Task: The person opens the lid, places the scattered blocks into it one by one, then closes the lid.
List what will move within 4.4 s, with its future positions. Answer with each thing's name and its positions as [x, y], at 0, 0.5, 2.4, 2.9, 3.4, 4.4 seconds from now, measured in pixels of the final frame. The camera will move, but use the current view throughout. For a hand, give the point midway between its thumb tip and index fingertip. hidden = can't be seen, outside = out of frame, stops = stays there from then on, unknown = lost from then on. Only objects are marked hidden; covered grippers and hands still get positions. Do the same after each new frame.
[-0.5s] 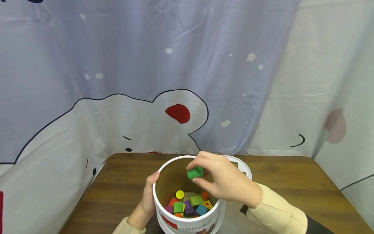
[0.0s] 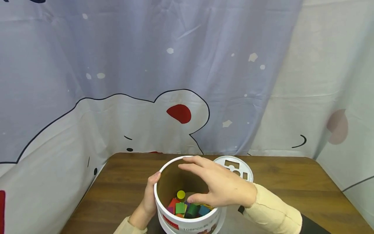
dark purple rectangular block: hidden [265, 199] [231, 165] [196, 178] hidden hidden
right hand: [183, 180] [222, 164] [226, 161] [191, 178] [190, 176] [236, 193]

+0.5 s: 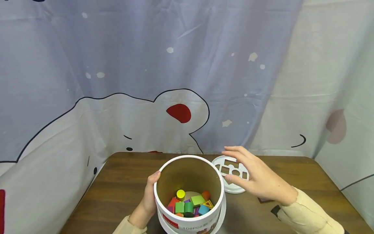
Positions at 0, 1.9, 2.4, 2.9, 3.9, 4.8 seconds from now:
dark purple rectangular block: [265, 199] [231, 165] [196, 178] hidden hidden hidden
white shape-sorter lid: [232, 174] [232, 174] [232, 174] [232, 174] [232, 174] [239, 169]
right hand: [221, 163] [226, 161] [191, 178] [190, 175] [236, 193] [252, 170]

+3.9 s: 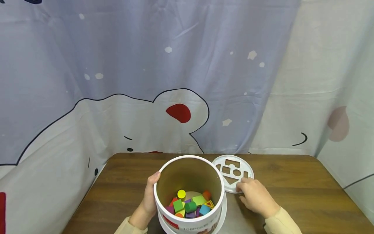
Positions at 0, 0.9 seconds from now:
white shape-sorter lid: [233, 174] [239, 169]
right hand: [237, 192] [252, 169]

